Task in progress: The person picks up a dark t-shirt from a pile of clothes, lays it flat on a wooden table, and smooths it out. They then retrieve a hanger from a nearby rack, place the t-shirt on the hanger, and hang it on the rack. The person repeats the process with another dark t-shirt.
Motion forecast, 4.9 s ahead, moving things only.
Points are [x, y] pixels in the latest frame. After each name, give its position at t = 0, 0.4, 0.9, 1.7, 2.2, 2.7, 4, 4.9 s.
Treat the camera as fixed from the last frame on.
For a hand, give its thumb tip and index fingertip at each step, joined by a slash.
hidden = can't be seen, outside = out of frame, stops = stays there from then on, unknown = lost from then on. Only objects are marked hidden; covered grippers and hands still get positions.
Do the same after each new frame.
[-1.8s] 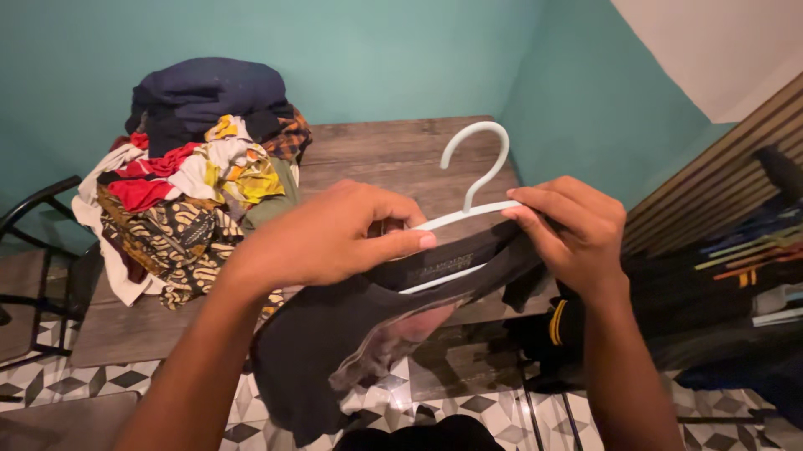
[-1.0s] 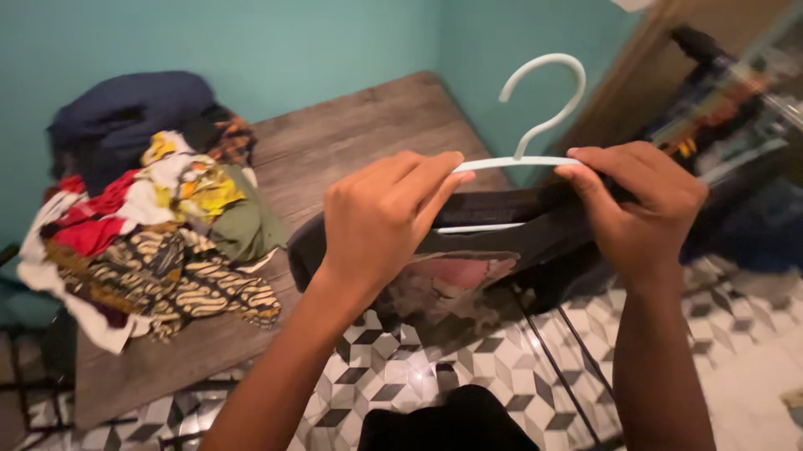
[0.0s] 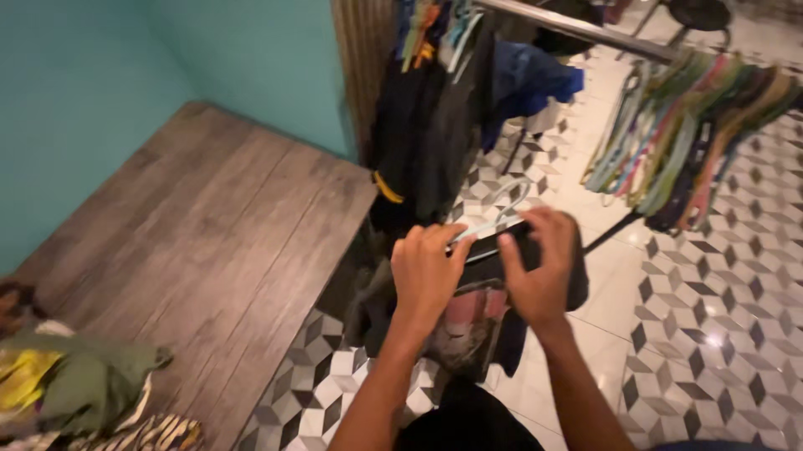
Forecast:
pale blue plastic hanger: [492, 228] [490, 219] [517, 174] [550, 85] [557, 67] [549, 35] outside [486, 84]
dark t-shirt with pink print: [467, 311] [472, 280] [497, 177] [526, 136] [518, 100] [509, 68] [486, 46] [464, 146]
left hand: [471, 236]/[462, 227] [477, 228]/[472, 215] [515, 194]/[506, 185] [524, 55]/[524, 43] outside outside [503, 16]/outside [501, 13]/outside
right hand: [506, 237]/[524, 211] [490, 244]/[484, 235] [512, 198]/[507, 191] [554, 88]/[548, 85] [549, 79]/[550, 73] [579, 45]/[591, 37] [505, 28]/[519, 2] [499, 119]/[489, 124]

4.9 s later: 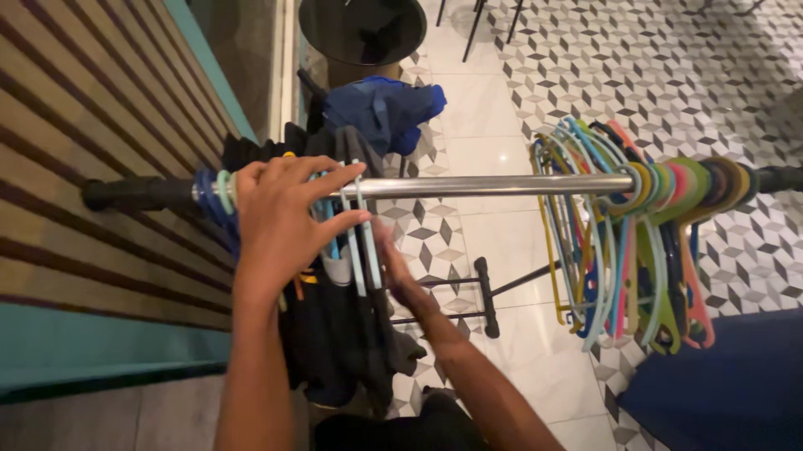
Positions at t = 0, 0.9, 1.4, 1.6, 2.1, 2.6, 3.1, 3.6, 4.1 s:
left hand: [366, 216]/[359, 167] [363, 219]/[355, 169] [365, 222]/[358, 170] [368, 222]/[359, 168] [356, 275]/[353, 248] [275, 376]/[285, 357] [349, 412]/[356, 402] [389, 433]/[391, 425] outside
right hand: [391, 232]/[376, 228] [378, 216]/[352, 209] [378, 229]/[357, 221] [416, 255]/[399, 240] [437, 312]/[425, 307] [431, 307]/[414, 305] [421, 314]/[404, 315] [421, 339]/[410, 344] [420, 424]/[395, 419]

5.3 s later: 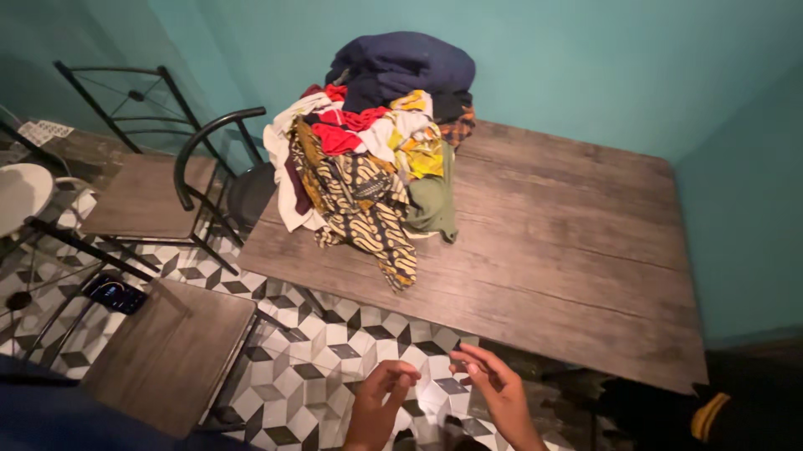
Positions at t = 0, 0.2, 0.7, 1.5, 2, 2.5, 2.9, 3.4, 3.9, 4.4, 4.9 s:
black DWP graphic t-shirt: hidden hidden hidden hidden hidden [413, 14] [424, 10] [427, 73] [421, 80] [415, 79] [380, 90]
bundle of navy and gray clothes: [404, 65] [404, 65] [404, 65] [404, 65] outside outside outside [441, 52] [435, 75] [430, 112] [439, 92]
left hand: [409, 380]/[412, 376] [373, 356]/[377, 353] [348, 270]/[353, 268] [340, 121]/[341, 121] [358, 103]/[352, 83] [354, 88]/[349, 77] [356, 35]/[347, 20] [430, 101]/[443, 83] [397, 97]/[398, 83] [386, 94]/[392, 88] [325, 93]/[337, 120]
right hand: [473, 367]/[464, 348] [442, 340]/[435, 325] [398, 237]/[391, 231] [418, 78]/[418, 75] [361, 8]/outside outside outside [453, 147]/[448, 141] [459, 140]/[430, 139] [451, 136]/[442, 133] [448, 129]/[455, 130]

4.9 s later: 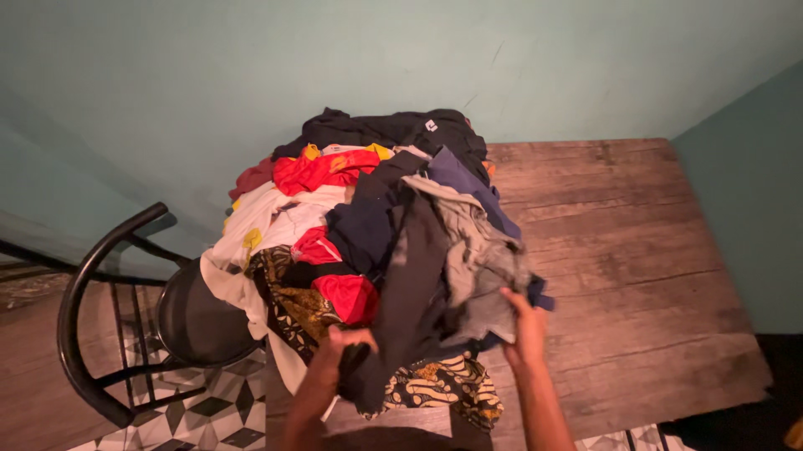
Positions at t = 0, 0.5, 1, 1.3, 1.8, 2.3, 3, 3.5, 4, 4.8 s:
black DWP graphic t-shirt: [408, 288] [394, 274] [413, 344] [401, 348] [288, 380] [370, 373] [399, 370] [394, 372] [408, 374] [417, 402]
bundle of navy and gray clothes: [483, 257] [475, 275] [460, 268] [465, 281] [593, 306] [648, 283] [236, 111] [337, 236] stops
left hand: [335, 330]/[368, 361] [415, 309]/[371, 268] [435, 370]/[440, 359] [358, 387]/[372, 369] [161, 367]/[179, 363] [333, 367]/[334, 355] [403, 409]/[403, 403] [405, 390]/[413, 383] [384, 364]/[402, 349] [381, 399]/[382, 381]
right hand: [504, 291]/[506, 281] [512, 315]/[511, 302] [465, 349]/[498, 309] [550, 339]/[533, 330] [486, 175]/[482, 169] [450, 152]/[444, 148] [435, 89]/[424, 85] [445, 269]/[459, 235] [430, 396]/[418, 374] [449, 409]/[465, 396]

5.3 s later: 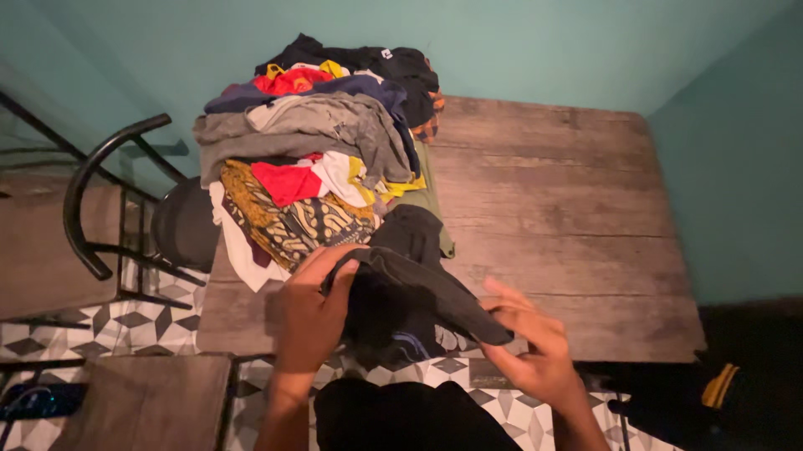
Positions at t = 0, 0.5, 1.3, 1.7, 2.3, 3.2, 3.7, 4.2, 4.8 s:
black DWP graphic t-shirt: [401, 294] [460, 358] [518, 439] outside outside outside [653, 436] [678, 432] [661, 326]
left hand: [349, 258]/[351, 245] [397, 323]/[396, 318] [411, 435]/[412, 429] outside outside outside/[547, 443] [523, 364]/[510, 358] [549, 346]/[529, 359] [582, 234]/[542, 231]
right hand: [481, 333]/[481, 319] [525, 433]/[536, 418] outside outside outside [780, 434]/[764, 414] outside outside outside

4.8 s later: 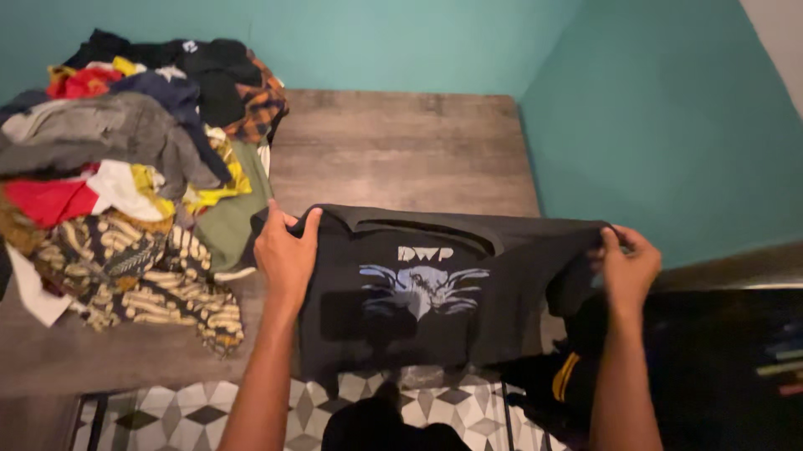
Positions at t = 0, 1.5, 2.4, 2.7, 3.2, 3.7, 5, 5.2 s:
black DWP graphic t-shirt: [420, 294] [443, 236] [435, 237] [431, 235] [422, 238] [418, 242] [425, 174] [447, 119]
left hand: [317, 211]/[286, 211] [378, 251]/[368, 229] [355, 352]/[358, 338] [334, 318]/[333, 311] [305, 324]/[307, 301] [278, 305]/[280, 282] [224, 101]/[228, 90] outside/[146, 2]
right hand: [606, 230]/[605, 228] [516, 257]/[532, 234] [495, 356]/[501, 339] [513, 322]/[517, 318] [543, 324]/[546, 305] [562, 312]/[556, 295] [677, 62]/[658, 66] outside

